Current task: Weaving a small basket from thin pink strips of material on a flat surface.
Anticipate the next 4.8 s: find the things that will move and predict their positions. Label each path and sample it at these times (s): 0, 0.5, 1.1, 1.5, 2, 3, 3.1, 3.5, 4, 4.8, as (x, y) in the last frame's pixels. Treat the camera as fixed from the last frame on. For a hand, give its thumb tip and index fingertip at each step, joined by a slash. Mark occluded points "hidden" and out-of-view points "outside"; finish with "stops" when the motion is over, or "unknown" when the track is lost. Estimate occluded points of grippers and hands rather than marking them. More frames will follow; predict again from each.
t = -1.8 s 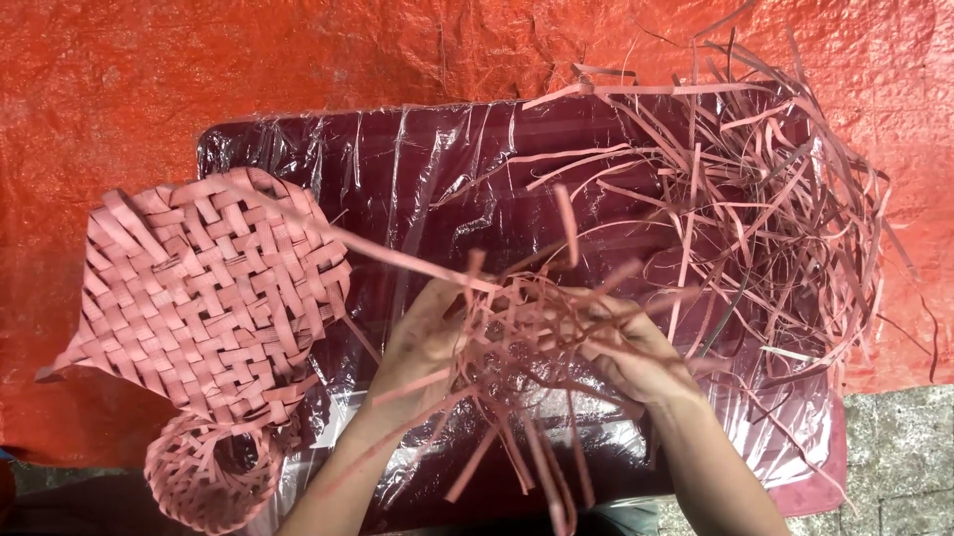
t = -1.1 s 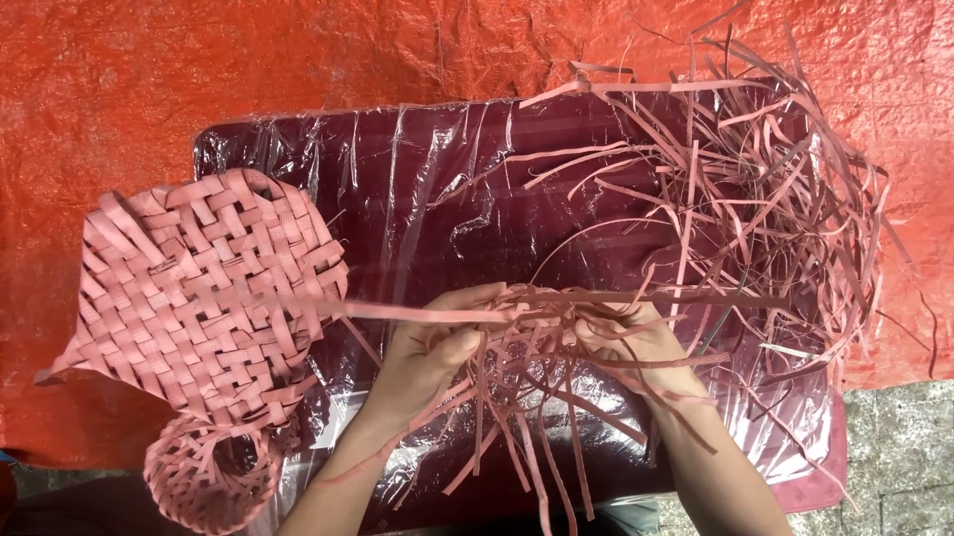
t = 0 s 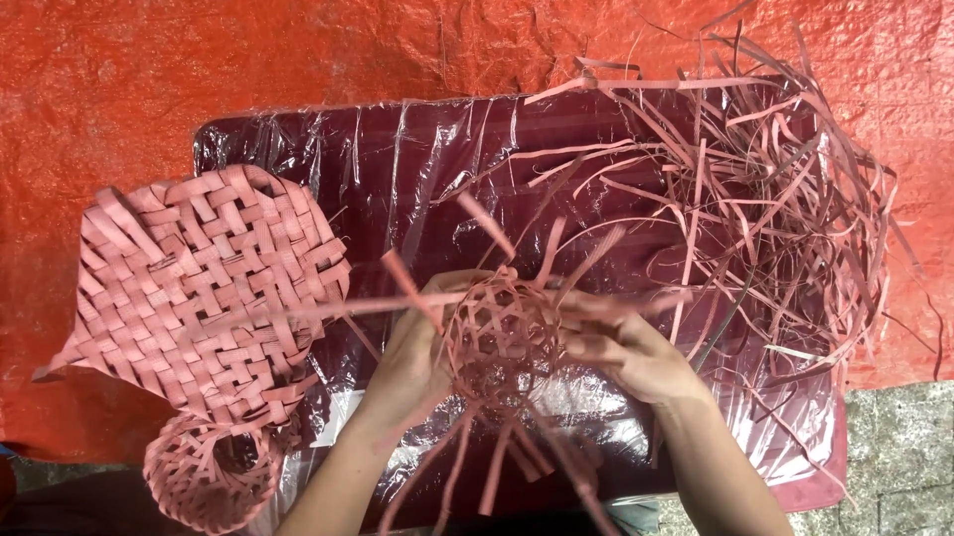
unfinished pink basket with loose strip ends: (504, 339) (508, 340) (511, 340) (527, 335) (533, 340) (551, 356) (554, 357) (551, 354) (540, 318) (531, 293)
left hand: (435, 307)/(477, 299) (453, 304)/(485, 282) (446, 322)/(476, 306) (487, 320)/(516, 272) (476, 339)/(506, 311) (502, 343)/(522, 316) (508, 356)/(524, 318) (496, 362)/(521, 310) (493, 313)/(508, 277) (516, 337)/(478, 266)
right hand: (580, 348)/(559, 309) (577, 348)/(549, 335) (565, 344)/(540, 344) (565, 323)/(535, 279) (567, 315)/(545, 295) (563, 312)/(540, 291) (559, 314)/(534, 295) (579, 313)/(552, 302) (648, 278)/(589, 262) (554, 366)/(554, 265)

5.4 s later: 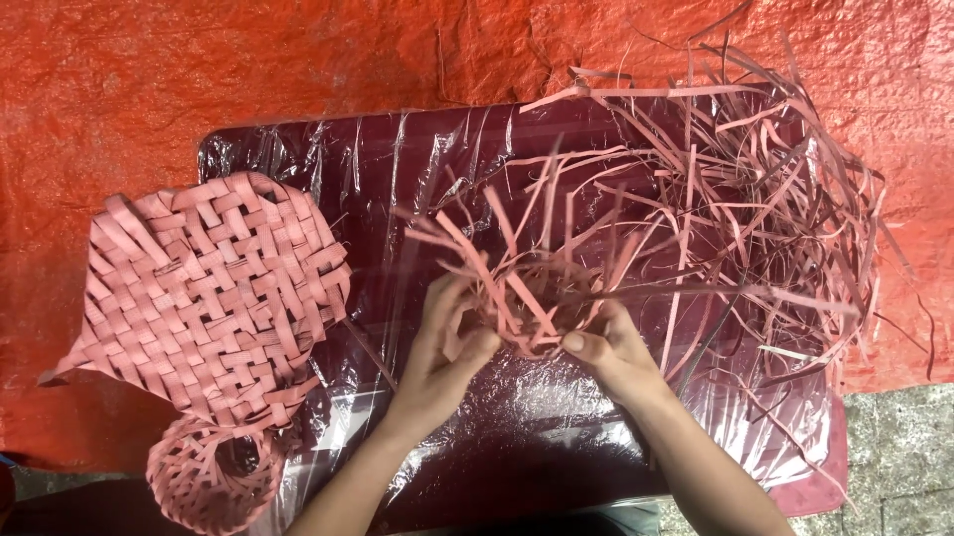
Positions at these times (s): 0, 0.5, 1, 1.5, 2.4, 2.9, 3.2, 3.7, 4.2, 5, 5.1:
unfinished pink basket with loose strip ends: (537, 307) (539, 310) (535, 318) (534, 315) (532, 321) (529, 323) (535, 323) (551, 337) (535, 330) (540, 324) (544, 324)
left hand: (495, 339)/(486, 273) (498, 336)/(461, 272) (499, 339)/(498, 333) (545, 376)/(513, 333) (511, 346)/(530, 334) (504, 361)/(532, 347) (501, 355)/(533, 350) (522, 399)/(498, 362) (497, 378)/(503, 359) (500, 379)/(518, 377) (505, 377)/(522, 367)
right hand: (565, 338)/(570, 299) (571, 338)/(553, 294) (570, 343)/(555, 307) (571, 326)/(537, 309) (564, 331)/(568, 325) (569, 334)/(554, 319) (565, 336)/(576, 351) (572, 367)/(544, 356) (549, 362)/(567, 371) (560, 361)/(558, 363) (556, 355)/(591, 369)

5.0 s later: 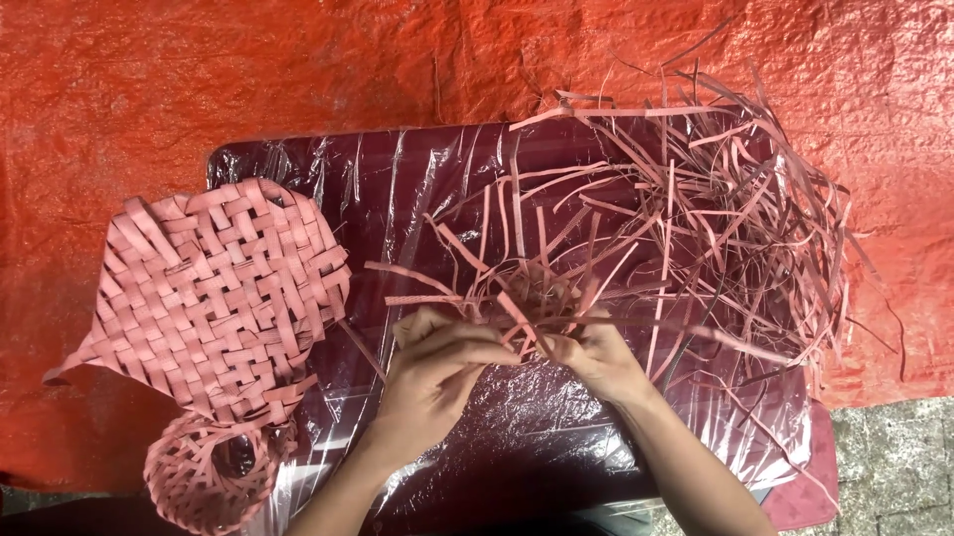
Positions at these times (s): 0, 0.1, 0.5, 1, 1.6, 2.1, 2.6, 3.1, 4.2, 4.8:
unfinished pink basket with loose strip ends: (529, 313) (533, 312) (532, 322) (527, 323) (530, 320) (532, 329) (535, 324) (533, 315) (527, 360) (505, 362)
left hand: (492, 362)/(509, 356) (497, 361)/(512, 346) (511, 376)/(479, 339) (475, 355)/(501, 290) (469, 340)/(476, 268) (497, 359)/(494, 344) (542, 392)/(498, 337) (501, 339)/(505, 327) (490, 395)/(482, 299) (436, 337)/(472, 280)
right hand: (548, 349)/(547, 353) (545, 342)/(578, 356) (555, 347)/(544, 346) (560, 337)/(529, 321) (574, 328)/(539, 289) (569, 334)/(543, 292) (577, 323)/(530, 293) (567, 329)/(550, 305) (552, 380)/(541, 306) (503, 438)/(518, 307)

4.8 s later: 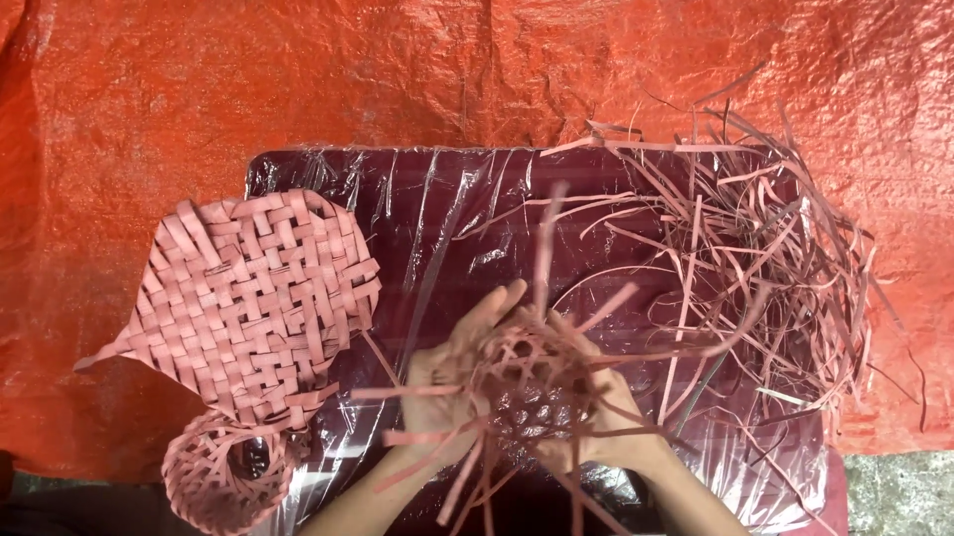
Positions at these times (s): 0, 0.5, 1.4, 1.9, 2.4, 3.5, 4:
unfinished pink basket with loose strip ends: (532, 384) (518, 389) (514, 407) (524, 420) (515, 421) (509, 360) (536, 367)
left hand: (465, 353)/(503, 300) (456, 379)/(507, 336) (491, 383)/(504, 348) (494, 372)/(502, 353) (503, 375)/(506, 356) (450, 328)/(456, 315) (482, 350)/(493, 334)
right hand: (526, 460)/(549, 330) (528, 443)/(540, 347) (531, 458)/(544, 335) (530, 388)/(544, 368) (531, 471)/(535, 340) (538, 432)/(539, 289) (552, 440)/(556, 301)

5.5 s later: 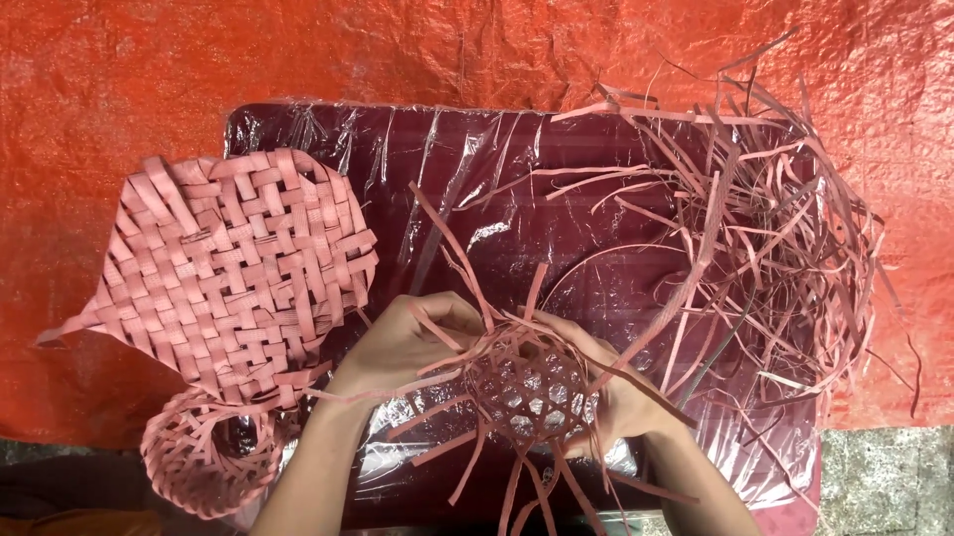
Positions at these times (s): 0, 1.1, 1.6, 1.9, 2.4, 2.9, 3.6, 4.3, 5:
unfinished pink basket with loose strip ends: (532, 387) (580, 329) (578, 364) (577, 365) (573, 357) stops
left hand: (485, 352)/(492, 339) (535, 380)/(497, 281) (564, 419)/(522, 364) (561, 419)/(523, 360) (552, 419)/(538, 363) (555, 408)/(544, 368) (549, 413)/(524, 381) (557, 404)/(524, 383) (554, 401)/(525, 364)
right hand: (564, 461)/(542, 316) (670, 342)/(586, 301) (609, 348)/(556, 330) (673, 352)/(546, 323) (641, 383)/(550, 305) (640, 380)/(563, 324) (655, 368)/(544, 319) (650, 359)/(546, 324) (647, 352)/(565, 333)

